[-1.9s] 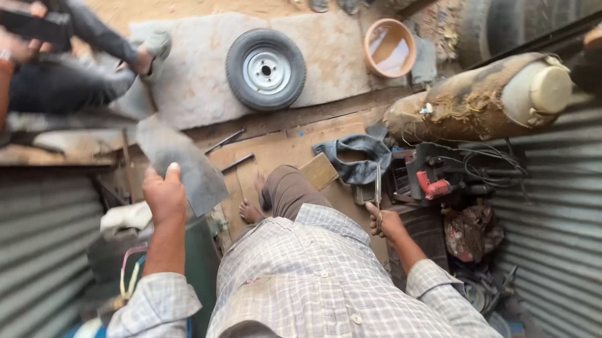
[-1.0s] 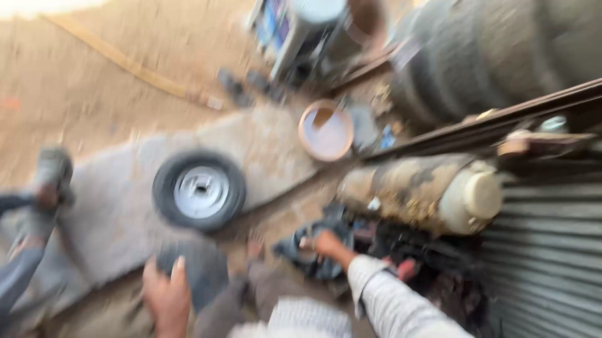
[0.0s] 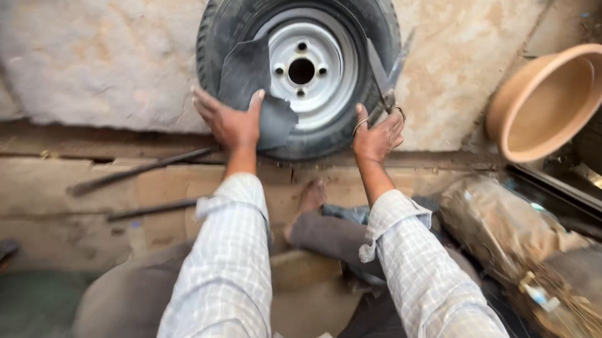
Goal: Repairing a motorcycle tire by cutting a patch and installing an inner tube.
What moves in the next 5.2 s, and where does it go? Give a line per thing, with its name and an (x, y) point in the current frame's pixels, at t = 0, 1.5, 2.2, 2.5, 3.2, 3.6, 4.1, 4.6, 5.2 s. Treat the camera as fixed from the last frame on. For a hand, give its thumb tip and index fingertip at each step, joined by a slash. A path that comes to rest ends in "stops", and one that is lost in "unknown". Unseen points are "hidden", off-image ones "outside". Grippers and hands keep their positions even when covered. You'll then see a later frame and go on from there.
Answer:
black rubber sheet: (252, 92) (293, 152) (277, 126) (214, 135) (175, 145) (195, 149) (213, 149) (222, 143) (199, 144)
large metal scissors: (387, 89) (419, 112) (395, 101) (391, 159) (310, 230) (314, 216) (327, 212) (332, 217) (329, 210)
left hand: (262, 92)/(190, 87) (269, 189)/(252, 128) (271, 144)/(275, 122) (217, 180)/(216, 133) (192, 181)/(171, 142) (203, 178)/(185, 142) (235, 183)/(217, 148) (243, 183)/(229, 150) (220, 181)/(202, 148)
right hand: (355, 111)/(395, 110) (386, 142)/(351, 124) (361, 125)/(361, 131) (379, 202)/(364, 190) (306, 289)/(290, 251) (310, 279)/(292, 242) (316, 273)/(296, 238) (322, 270)/(298, 238) (325, 270)/(322, 248)

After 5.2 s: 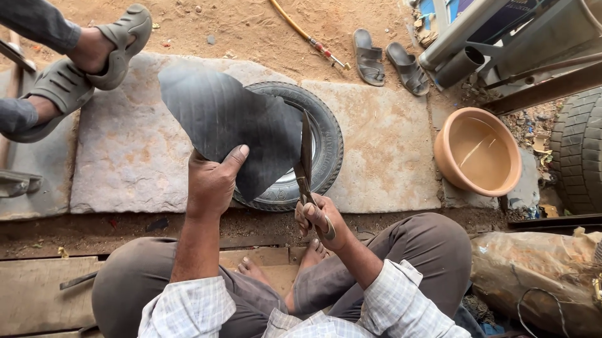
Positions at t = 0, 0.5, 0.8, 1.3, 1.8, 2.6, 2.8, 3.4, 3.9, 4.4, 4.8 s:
black rubber sheet: (235, 127) (240, 126) (235, 124) (239, 124) (238, 126) (243, 131) (234, 130) (241, 134) (221, 128) (238, 143) (221, 138)
large metal scissors: (305, 176) (306, 174) (305, 172) (306, 175) (309, 173) (314, 170) (308, 172) (307, 178) (299, 177) (305, 178) (293, 178)
left hand: (243, 149)/(236, 130) (252, 152)/(247, 135) (245, 148)/(237, 131) (250, 152)/(245, 134) (251, 151)/(247, 135) (258, 156)/(253, 139) (247, 154)/(241, 136) (248, 161)/(246, 143) (233, 157)/(228, 134) (249, 174)/(242, 137) (229, 170)/(222, 131)
right hand: (309, 208)/(309, 218) (310, 202)/(299, 212) (308, 205)/(306, 217) (310, 206)/(304, 216) (307, 206)/(304, 216) (308, 197)/(308, 209) (298, 202)/(302, 211) (301, 209)/(301, 215) (291, 208)/(300, 216) (300, 209)/(300, 213) (287, 211)/(299, 218)

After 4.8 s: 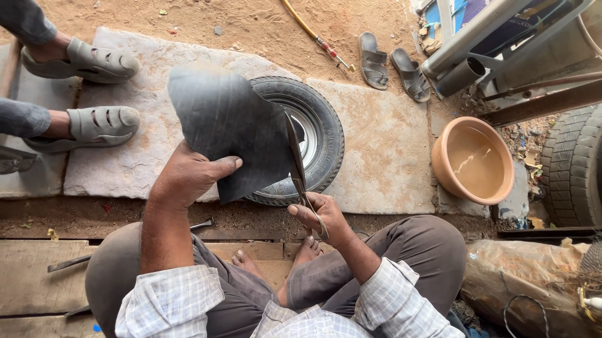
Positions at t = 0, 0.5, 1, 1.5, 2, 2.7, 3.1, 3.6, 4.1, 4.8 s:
black rubber sheet: (231, 130) (239, 141) (254, 149) (245, 144) (254, 151) (260, 145) (264, 153) (255, 148) (255, 154) (257, 163)
large metal scissors: (298, 175) (300, 176) (307, 178) (302, 177) (306, 175) (308, 173) (310, 180) (302, 177) stops
left hand: (238, 162)/(233, 123) (240, 171)/(238, 132) (250, 180)/(247, 151) (243, 175)/(245, 142) (249, 181)/(254, 153) (260, 169)/(262, 147) (262, 176)/(266, 159) (252, 175)/(256, 149) (252, 181)/(259, 156) (253, 184)/(261, 158)
right hand: (291, 207)/(301, 215) (293, 209)/(295, 213) (293, 212)/(295, 212) (291, 210)/(300, 216) (296, 207)/(301, 211) (297, 205)/(302, 210) (299, 212)/(297, 209) (296, 211)/(303, 215) (300, 213)/(304, 215) (303, 217)/(301, 214)

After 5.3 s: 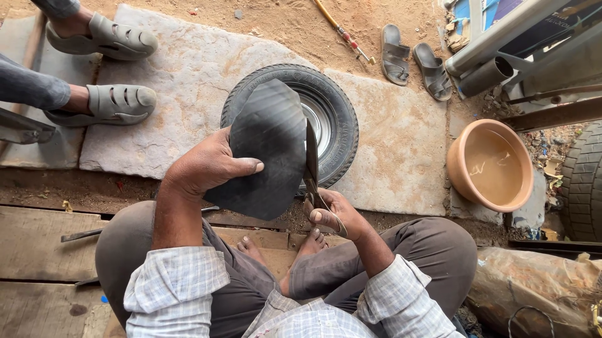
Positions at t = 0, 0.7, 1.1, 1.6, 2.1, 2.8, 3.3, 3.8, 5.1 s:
black rubber sheet: (263, 150) (303, 109) (305, 118) (294, 123) (292, 122) (289, 124) (293, 124) (298, 129) (303, 139)
large metal scissors: (311, 177) (336, 155) (327, 162) (313, 170) (315, 168) (312, 173) (314, 166) (318, 164) (339, 157)
left hand: (260, 166)/(269, 140) (248, 151)/(286, 111) (321, 167)/(320, 170) (291, 136)/(303, 143) (294, 136)/(310, 140) (297, 143)/(306, 147) (300, 143)/(313, 148) (304, 152)/(314, 160) (316, 170)/(322, 179)
right hand: (312, 216)/(312, 211) (329, 185)/(319, 198) (313, 196)/(306, 206) (307, 201)/(293, 208) (307, 201)/(300, 207) (301, 200)/(301, 210) (300, 198)/(303, 210) (306, 193)/(304, 206) (341, 180)/(328, 202)

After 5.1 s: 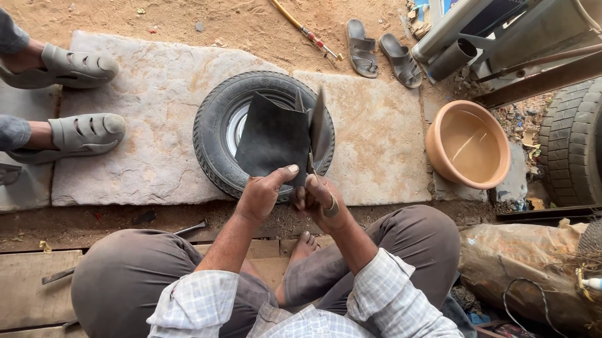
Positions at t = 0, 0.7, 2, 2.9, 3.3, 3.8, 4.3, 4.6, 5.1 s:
black rubber sheet: (273, 139) (275, 141) (287, 147) (261, 138) (230, 130) (270, 124) (300, 131) (279, 136) (226, 117)
large metal scissors: (311, 152) (314, 153) (327, 141) (369, 131) (414, 110) (518, 207) (496, 272) (513, 232) (322, 148)
small black rubber piece: hidden hidden hidden (316, 158) (345, 149) (462, 221) hidden hidden hidden
left hand: (291, 168)/(298, 176) (291, 171)/(297, 175) (297, 174)/(300, 172) (271, 157)/(274, 143) (249, 138)/(249, 133) (272, 151)/(274, 129) (288, 168)/(285, 163) (260, 139)/(255, 133) (228, 140)/(218, 112)
right hand: (316, 174)/(308, 198) (320, 178)/(305, 197) (336, 160)/(311, 177) (335, 159)/(345, 148) (371, 140)/(375, 132) (483, 216)/(495, 209) (490, 296)/(504, 296) (496, 244)/(494, 245) (306, 174)/(294, 184)

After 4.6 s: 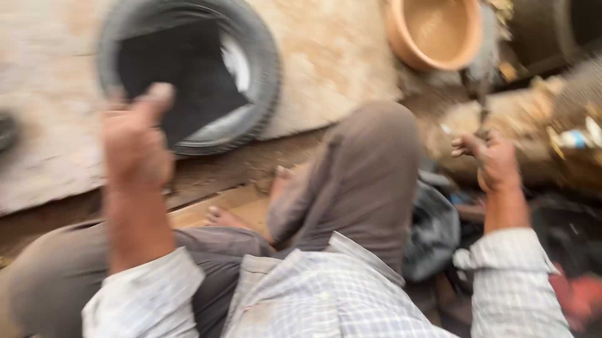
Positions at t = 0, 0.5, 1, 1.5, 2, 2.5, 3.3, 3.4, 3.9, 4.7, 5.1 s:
black rubber sheet: (181, 80) (79, 74) (127, 78) (127, 78) (139, 81) (130, 78) (148, 78) (141, 77) (144, 78) (138, 78) (137, 77)
large metal scissors: (483, 117) (249, 80) (197, 91) (208, 89) (215, 93) stops
left hand: (155, 91)/(147, 84) (98, 107)/(64, 69) (145, 109)/(126, 83) (146, 108)/(121, 75) (154, 110)/(141, 82) (145, 108)/(131, 80) (162, 110)/(158, 91) (156, 109)/(149, 86) (157, 109)/(151, 87) (150, 107)/(139, 82) (149, 107)/(139, 80)
right hand: (467, 135)/(465, 136) (239, 118)/(232, 132) (201, 122)/(196, 141) (212, 129)/(218, 145) (216, 135)/(224, 145) (216, 137)/(231, 146) (224, 138)/(226, 148) (224, 138)/(232, 150) (222, 140)/(227, 149) (217, 143)/(226, 153) (218, 138)/(231, 147)

